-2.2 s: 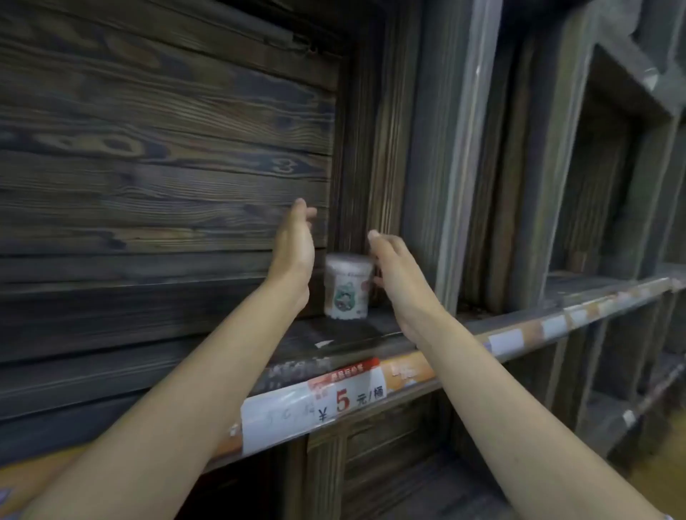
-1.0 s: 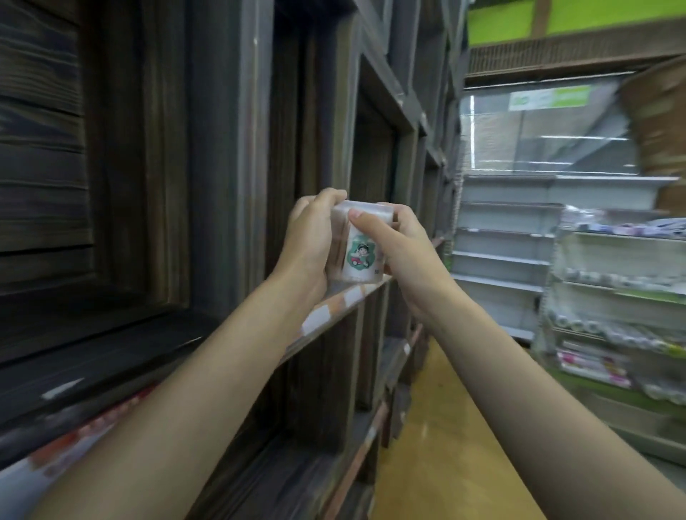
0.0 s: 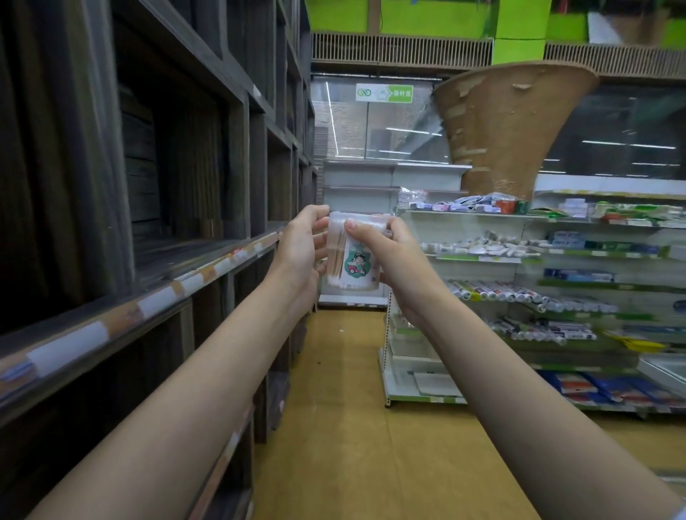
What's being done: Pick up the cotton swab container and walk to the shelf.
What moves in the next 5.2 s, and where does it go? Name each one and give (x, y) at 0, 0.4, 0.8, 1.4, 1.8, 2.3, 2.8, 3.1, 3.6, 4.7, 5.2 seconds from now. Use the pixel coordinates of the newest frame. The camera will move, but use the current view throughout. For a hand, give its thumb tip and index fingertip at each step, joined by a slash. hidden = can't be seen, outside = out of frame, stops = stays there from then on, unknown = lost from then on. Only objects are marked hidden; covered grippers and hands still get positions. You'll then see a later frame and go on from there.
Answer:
clear round cotton swab container: (355, 252) (409, 237) (402, 241) (375, 228) (370, 231) (396, 216) (398, 225) (391, 221) (395, 224) (444, 225) (442, 223)
left hand: (329, 209)/(345, 220) (383, 214)/(394, 229) (387, 224)/(397, 233) (385, 219)/(388, 229) (372, 220)/(380, 229) (394, 210)/(403, 215) (403, 236)/(399, 218) (399, 225)/(389, 217) (391, 220)/(395, 220) (427, 223)/(430, 224) (433, 221)/(434, 221)
right hand: (347, 222)/(358, 220) (415, 211)/(410, 219) (413, 224)/(395, 223) (379, 210)/(384, 217) (403, 218)/(398, 224) (430, 206)/(416, 212) (426, 214)/(411, 218) (403, 211)/(397, 213) (394, 221)/(395, 220) (445, 221)/(443, 222) (441, 220)/(440, 221)

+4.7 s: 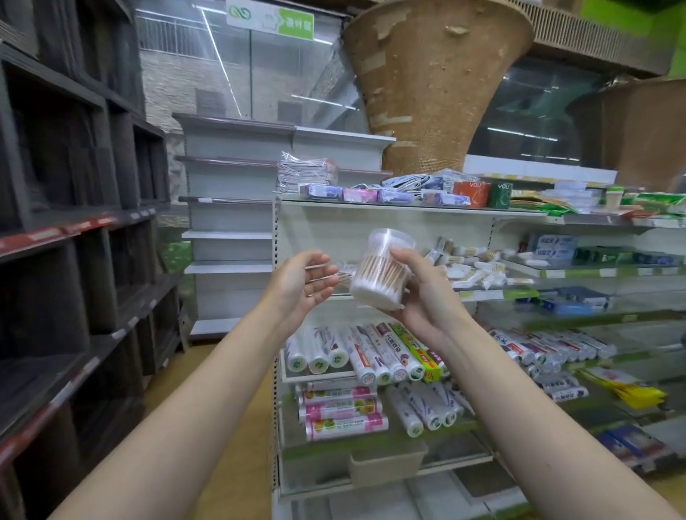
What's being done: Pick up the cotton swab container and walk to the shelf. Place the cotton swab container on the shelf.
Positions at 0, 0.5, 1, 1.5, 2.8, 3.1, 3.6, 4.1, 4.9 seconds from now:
clear round cotton swab container: (383, 269) (370, 245) (353, 245) (346, 236) (288, 251) (291, 260) (295, 264) stops
clear round cotton swab container: hidden hidden hidden (306, 275) (306, 275) (306, 275) (306, 275) (305, 277) (326, 245)
left hand: (321, 254)/(330, 260) (344, 238)/(347, 236) (359, 244)/(353, 243) (342, 226)/(351, 237) (290, 255)/(283, 248) (291, 264)/(285, 259) (297, 248)/(289, 240) (319, 271)/(311, 267) (318, 234)/(318, 237)
right hand: (387, 252)/(378, 253) (367, 234)/(366, 238) (357, 229)/(348, 237) (358, 233)/(355, 233) (309, 257)/(297, 249) (313, 257)/(304, 252) (316, 254)/(307, 249) (326, 253)/(316, 249) (334, 240)/(327, 240)

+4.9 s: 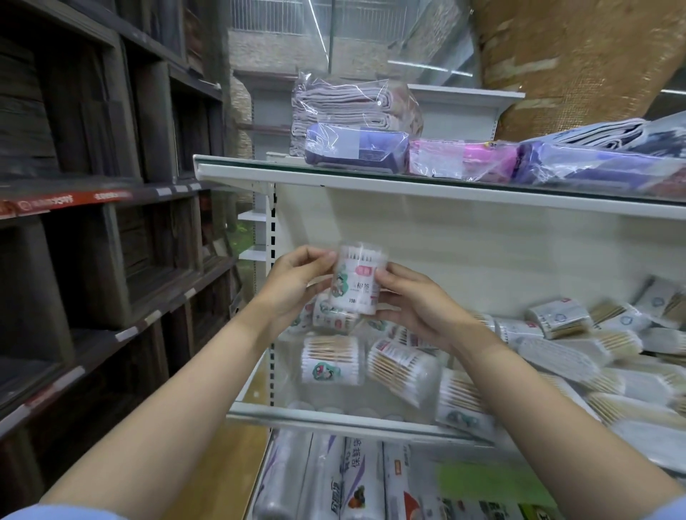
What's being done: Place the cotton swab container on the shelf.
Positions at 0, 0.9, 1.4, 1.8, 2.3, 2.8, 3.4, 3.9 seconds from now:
clear round cotton swab container: (357, 280) (304, 281) (264, 280) (251, 280) (251, 291) (248, 320) (277, 326) (277, 326)
left hand: (335, 257)/(335, 263) (329, 290)/(298, 250) (265, 269)/(283, 280) (263, 274)/(279, 276) (269, 276)/(278, 264) (258, 308)/(271, 307) (344, 305)/(349, 283) (338, 299)/(348, 286)
right hand: (371, 276)/(357, 272) (317, 271)/(330, 265) (329, 264)/(314, 264) (322, 275)/(305, 266) (287, 273)/(305, 276) (285, 325)/(309, 297) (367, 280)/(370, 266) (389, 287)/(387, 273)

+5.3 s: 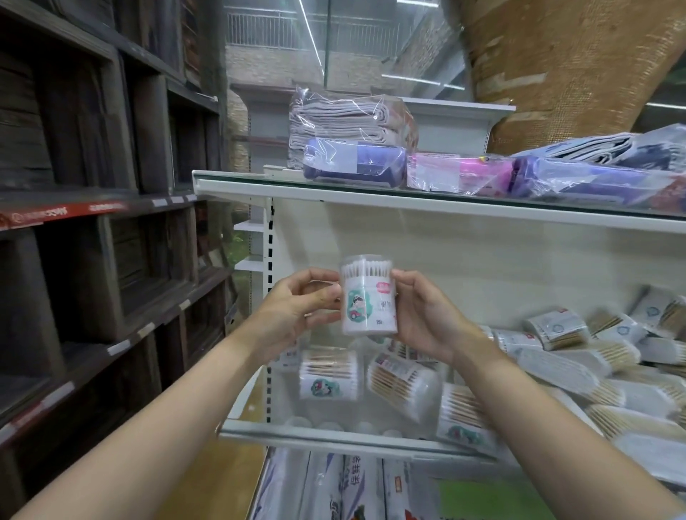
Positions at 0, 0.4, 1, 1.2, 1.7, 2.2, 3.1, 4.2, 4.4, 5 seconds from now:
clear round cotton swab container: (368, 295) (345, 292) (276, 293) (259, 329) (273, 362) stops
clear round cotton swab container: (329, 374) (329, 374) (329, 374) (329, 374) (329, 374) (329, 374) (338, 373) (361, 302) (363, 298) (402, 304)
left hand: (339, 292)/(344, 282) (363, 306)/(337, 273) (286, 278)/(302, 282) (268, 329)/(273, 297) (286, 366)/(272, 327) (296, 364)/(277, 307) (354, 392)/(346, 339) (362, 281)/(359, 297) (356, 280)/(369, 290) (379, 277)/(372, 278)
right hand: (382, 273)/(351, 280) (340, 278)/(351, 283) (328, 262)/(310, 266) (306, 292)/(290, 289) (328, 336)/(309, 323) (334, 334)/(316, 325) (375, 313)/(351, 304) (382, 290)/(373, 300) (392, 292)/(376, 296) (407, 292)/(413, 291)

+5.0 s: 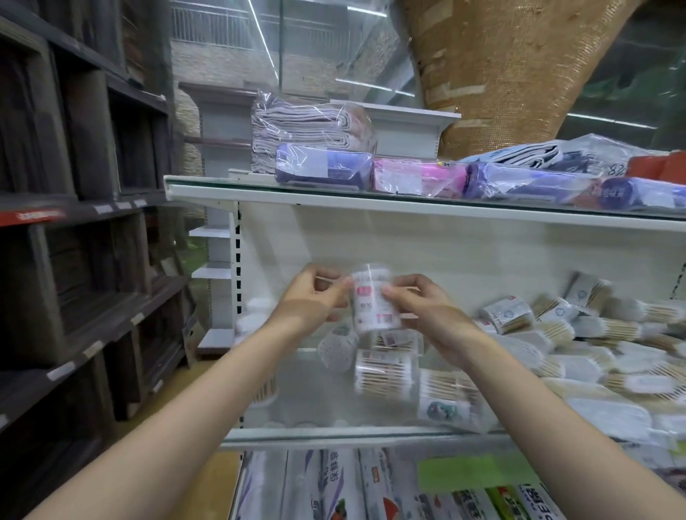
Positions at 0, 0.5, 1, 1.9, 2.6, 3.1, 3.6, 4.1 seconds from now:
clear round cotton swab container: (375, 299) (382, 288) (374, 290) (303, 309) (316, 313) stops
clear round cotton swab container: (339, 350) (339, 350) (339, 350) (339, 350) (344, 343) (373, 298) (384, 303) (384, 302)
left hand: (352, 275)/(345, 277) (361, 263)/(373, 282) (370, 292)/(347, 265) (289, 267)/(287, 278) (366, 333)/(338, 333) (382, 299)/(354, 272) (365, 287)/(368, 281) (396, 296)/(366, 280)
right hand: (378, 288)/(384, 287) (415, 278)/(401, 269) (392, 288)/(387, 272) (298, 310)/(313, 289) (371, 298)/(363, 279) (383, 284)/(373, 290) (399, 291)/(376, 293) (402, 287)/(398, 291)

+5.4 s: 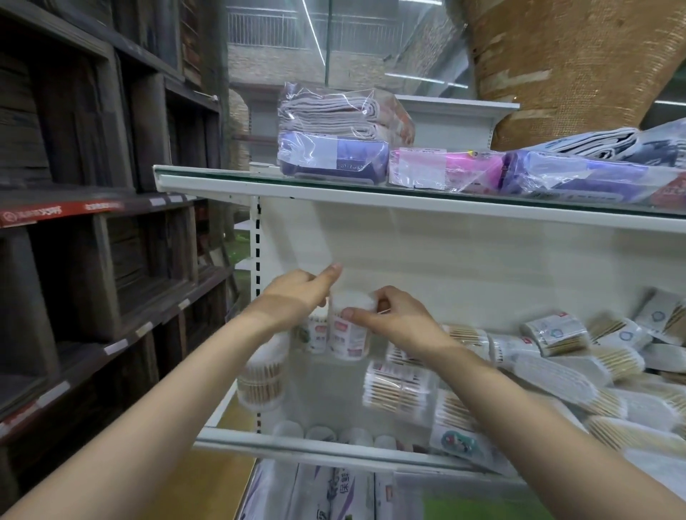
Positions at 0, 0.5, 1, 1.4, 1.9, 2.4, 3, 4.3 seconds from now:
clear round cotton swab container: (350, 326) (313, 345) (321, 340) stops
clear round cotton swab container: (399, 391) (399, 391) (399, 391) (401, 369) (409, 318) (415, 324) (386, 318) (333, 355)
left hand: (341, 258)/(333, 294) (308, 285)/(306, 295) (396, 349)/(393, 334) (407, 389)/(404, 352) (416, 305)/(405, 321) (421, 323)/(402, 319) (412, 301)/(380, 301) (308, 288)/(317, 265)
right hand: (340, 309)/(362, 303) (315, 340)/(333, 312) (400, 327)/(391, 300) (428, 319)/(421, 304) (434, 312)/(427, 308) (441, 306)/(414, 318) (399, 292)/(397, 296) (328, 338)/(344, 289)

